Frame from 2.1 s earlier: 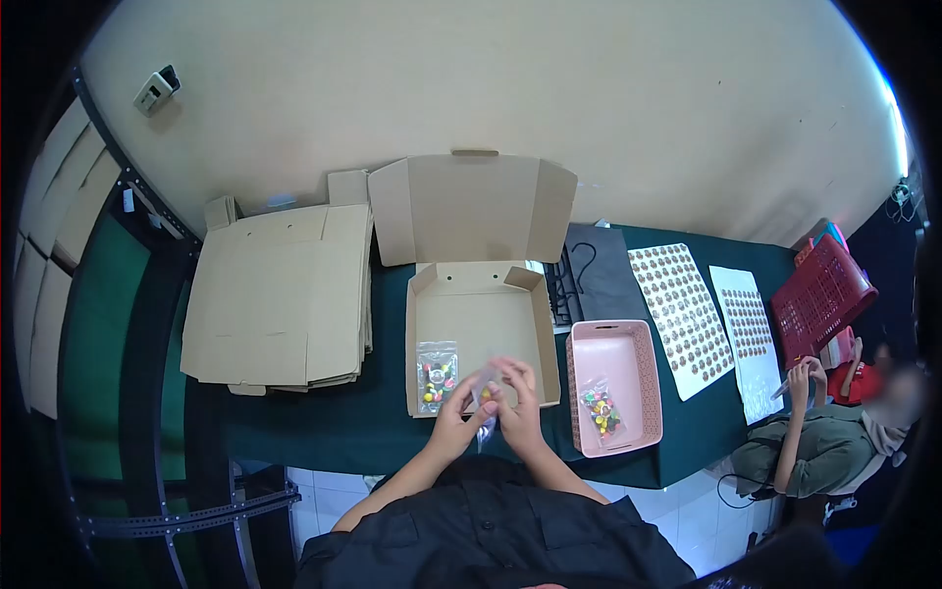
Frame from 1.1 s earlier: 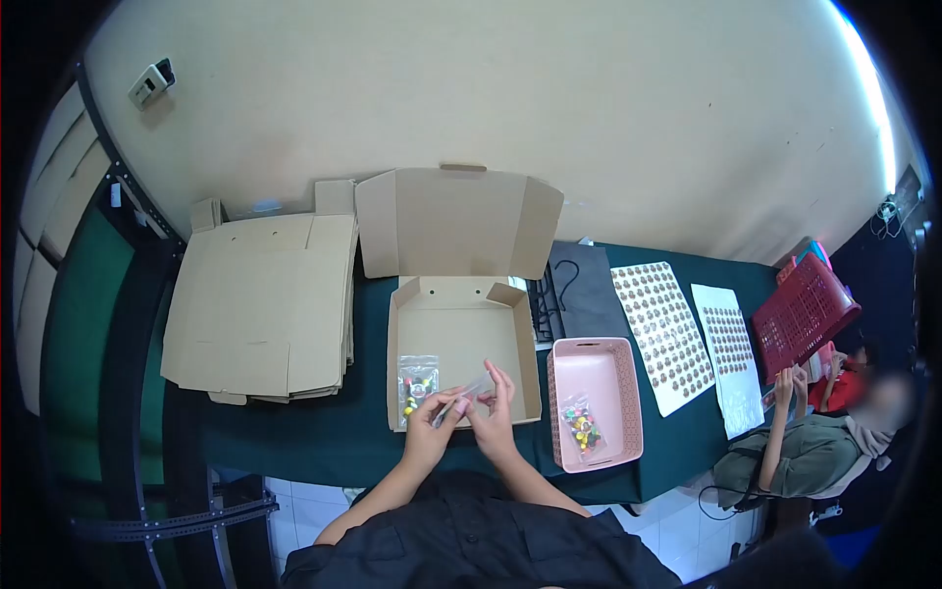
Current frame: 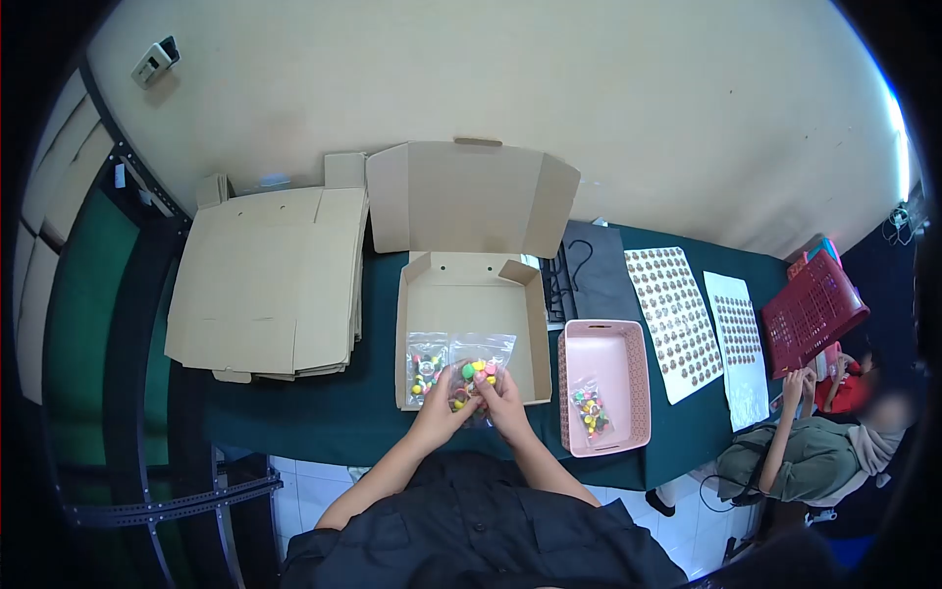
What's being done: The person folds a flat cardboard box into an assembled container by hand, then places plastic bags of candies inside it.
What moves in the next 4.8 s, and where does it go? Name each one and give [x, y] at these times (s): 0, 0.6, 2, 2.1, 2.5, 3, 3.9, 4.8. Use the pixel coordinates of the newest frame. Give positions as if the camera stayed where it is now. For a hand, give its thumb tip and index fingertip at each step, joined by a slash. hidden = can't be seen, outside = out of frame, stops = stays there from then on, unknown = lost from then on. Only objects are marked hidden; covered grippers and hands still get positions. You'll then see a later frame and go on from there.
clear zip bag of colorful candies: [475, 377] [464, 422] [444, 369] [446, 371] [452, 368] [438, 362] stops
clear zip bag of colorful candies: [590, 408] [590, 408] [590, 408] [590, 404] [614, 372] [491, 377] [495, 384] [485, 385]
left hand: [480, 401]/[470, 365] [447, 377]/[463, 383] [439, 383]/[422, 350] [442, 383]/[427, 351] [459, 378]/[456, 360] [479, 376]/[479, 362] [491, 403]/[481, 366] [484, 397]/[474, 357]
right hand: [481, 375]/[475, 369] [496, 380]/[470, 394] [589, 381]/[595, 366] [596, 401]/[606, 388] [609, 376]/[621, 370] [498, 381]/[490, 365] [509, 380]/[502, 373] [497, 386]/[491, 360]

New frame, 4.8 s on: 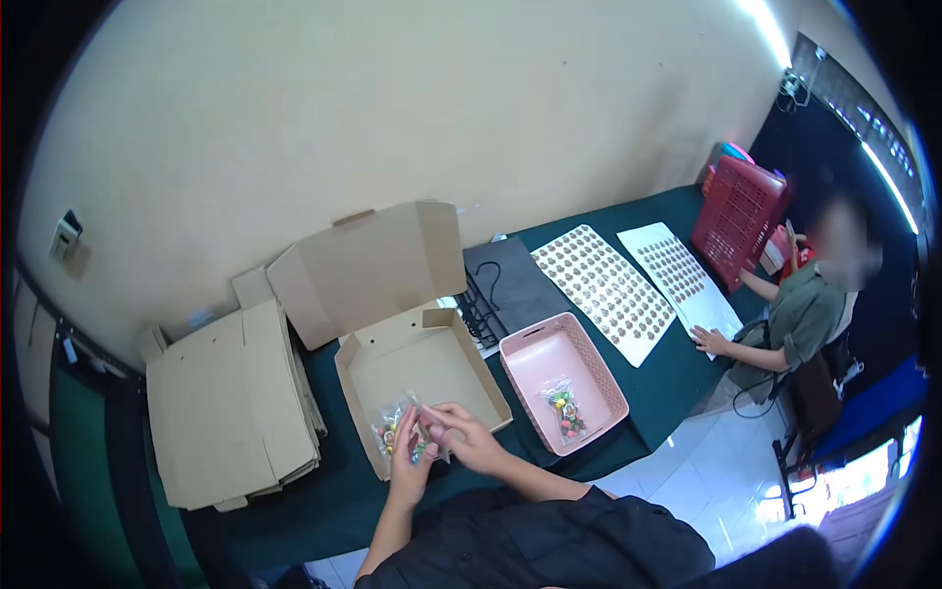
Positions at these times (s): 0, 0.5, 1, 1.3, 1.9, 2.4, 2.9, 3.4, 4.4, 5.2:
clear zip bag of colorful candies: [424, 433] [455, 448] [449, 436] [425, 437] [443, 465] [418, 462] [388, 453] [371, 469] [378, 462] [380, 461]
left hand: [433, 442]/[413, 412] [439, 447]/[432, 437] [402, 437]/[390, 410] [433, 449]/[405, 414] [408, 450]/[425, 437] [418, 466]/[413, 445] [406, 477]/[384, 439] [363, 439]/[374, 440] [365, 458]/[380, 446] [386, 458]/[385, 446]
right hand: [441, 428]/[428, 409] [440, 430]/[442, 412] [464, 404]/[451, 410] [436, 427]/[420, 420] [452, 420]/[439, 421] [437, 457]/[423, 452] [400, 427]/[396, 426] [380, 440]/[370, 441] [394, 442]/[387, 440] [403, 444]/[401, 422]

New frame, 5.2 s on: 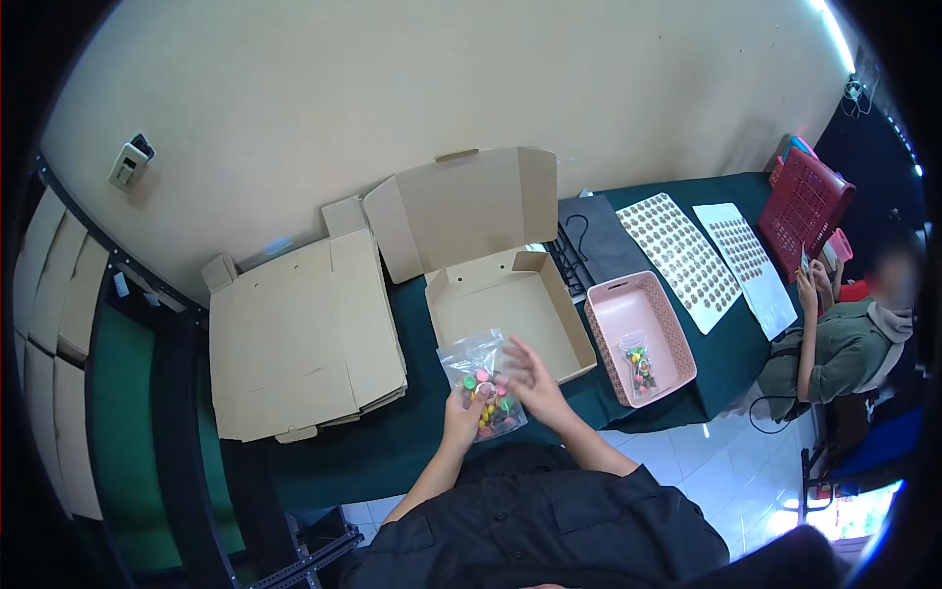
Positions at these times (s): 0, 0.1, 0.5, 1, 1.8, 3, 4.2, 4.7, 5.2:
clear zip bag of colorful candies: [484, 387] [488, 391] [499, 389] [500, 410] [525, 344] [520, 354] [525, 362] stops
clear zip bag of colorful candies: [639, 365] [639, 365] [639, 365] [639, 365] [639, 365] [639, 365] [639, 354] [566, 316] [532, 340]
left hand: [486, 386]/[482, 375] [486, 389]/[486, 381] [507, 403]/[501, 383] [484, 388]/[489, 383] [489, 378]/[494, 371] [499, 390]/[495, 373] [518, 372]/[527, 370] [516, 370]/[517, 367] [510, 367]/[510, 354]
right hand: [509, 371]/[507, 350] [498, 387]/[490, 370] [504, 377]/[495, 377] [507, 382]/[494, 390] [532, 357]/[538, 347] [522, 353]/[529, 350] [634, 360]/[650, 352] [561, 319]/[570, 319] [528, 346]/[535, 348]

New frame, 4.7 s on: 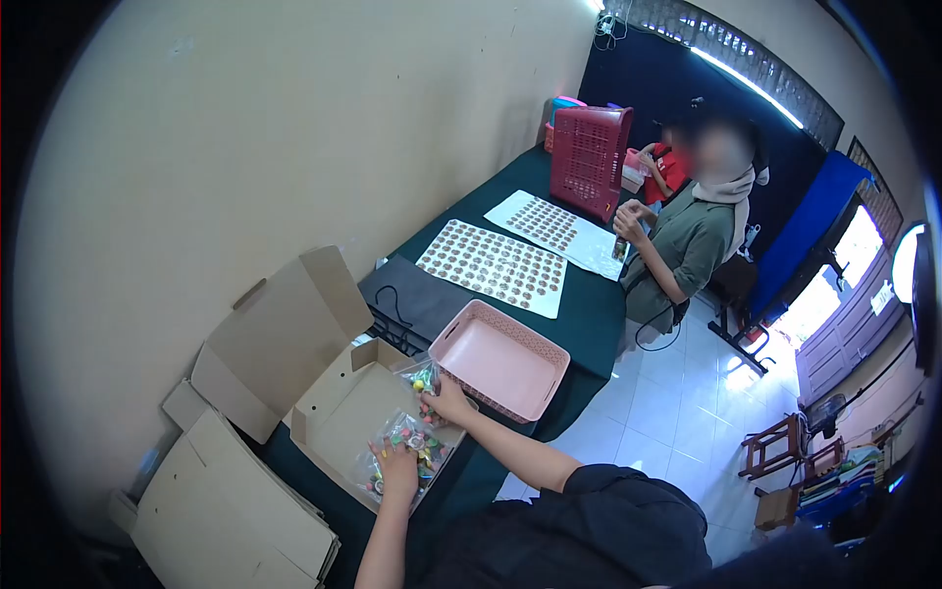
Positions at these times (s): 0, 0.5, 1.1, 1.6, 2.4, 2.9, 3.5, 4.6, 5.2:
clear zip bag of colorful candies: [422, 389] [407, 425] [417, 418] [411, 416] [390, 489] [395, 499] stops
left hand: [412, 459]/[412, 456] [405, 461]/[397, 449] [417, 481]/[396, 455] [416, 480]/[394, 457] [382, 492]/[379, 476] [394, 503]/[377, 490] [394, 506]/[376, 489] [396, 510]/[387, 494] [393, 510]/[371, 493]
right hand: [419, 394]/[427, 388] [408, 433]/[415, 429] [409, 419]/[415, 414] [405, 424]/[412, 412] [396, 480]/[395, 490] [406, 496]/[391, 489] [406, 494]/[392, 488] [404, 497]/[393, 494] [402, 484]/[391, 488]

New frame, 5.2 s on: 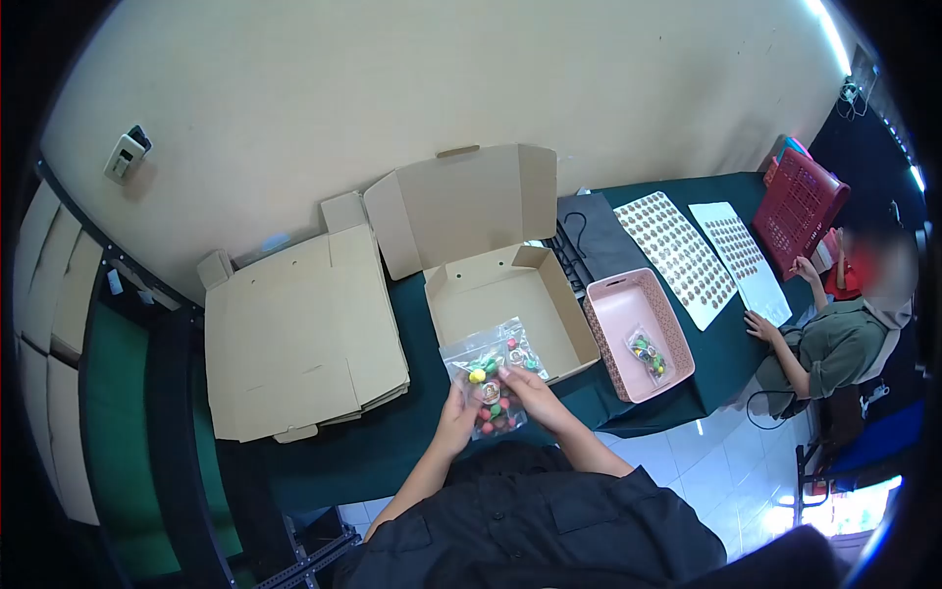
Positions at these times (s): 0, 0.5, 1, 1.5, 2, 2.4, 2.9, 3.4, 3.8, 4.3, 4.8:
clear zip bag of colorful candies: [486, 387] [497, 408] [499, 371] [486, 395] [517, 361] [496, 394] [500, 410] [480, 382] [488, 381] [494, 380] [484, 382]
left hand: [481, 390]/[470, 367] [492, 397]/[482, 373] [467, 385]/[453, 348] [482, 388]/[481, 380] [456, 375]/[444, 346] [484, 382]/[481, 372] [465, 383]/[479, 365] [475, 381]/[479, 373] [500, 389]/[492, 367] [511, 398]/[495, 367] [473, 380]/[481, 373]
right hand: [504, 374]/[490, 373] [501, 384]/[495, 377] [520, 368]/[504, 354] [487, 382]/[477, 377] [524, 351]/[504, 347] [490, 373]/[499, 348] [505, 365]/[487, 365] [494, 383]/[480, 359] [499, 378]/[488, 362] [499, 384]/[497, 360] [499, 381]/[487, 361]

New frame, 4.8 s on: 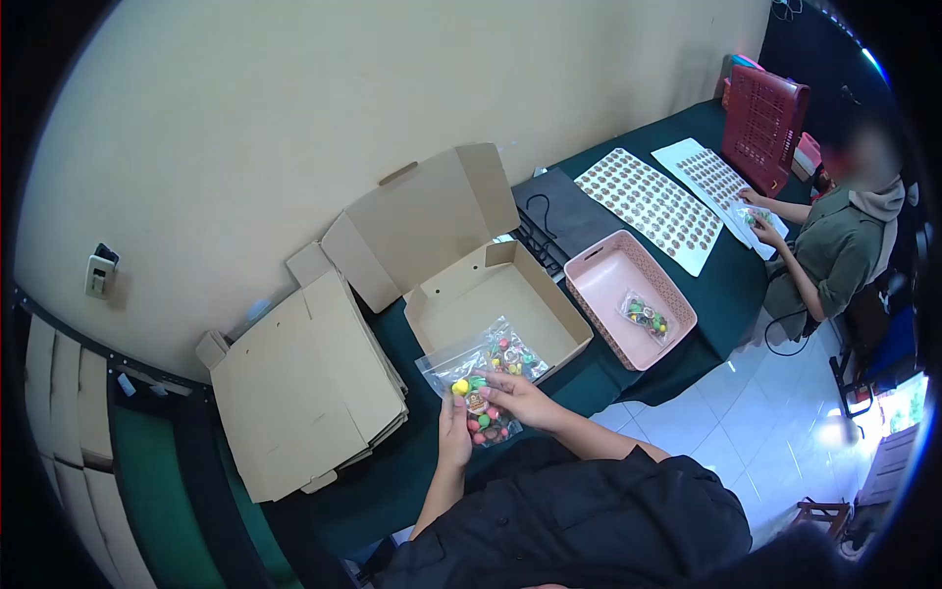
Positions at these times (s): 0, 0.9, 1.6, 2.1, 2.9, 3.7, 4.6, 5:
clear zip bag of colorful candies: [471, 395] [487, 420] [479, 389] [492, 388] [496, 351] [526, 342] [526, 342] hidden
clear zip bag of colorful candies: [645, 315] [645, 315] [645, 315] [645, 315] [645, 315] [645, 315] [612, 286] [496, 358]
left hand: [458, 396]/[467, 386] [465, 402]/[473, 398] [477, 410]/[469, 380] [465, 399]/[470, 394] [446, 383]/[434, 363] [503, 396]/[498, 382] [505, 384]/[503, 369] [496, 372]/[485, 359]
right hand: [481, 392]/[468, 373] [488, 397]/[480, 398] [476, 397]/[469, 369] [503, 376]/[491, 377] [510, 357]/[504, 351] [560, 307]/[556, 297] [609, 288]/[616, 287] [502, 359]/[505, 344]

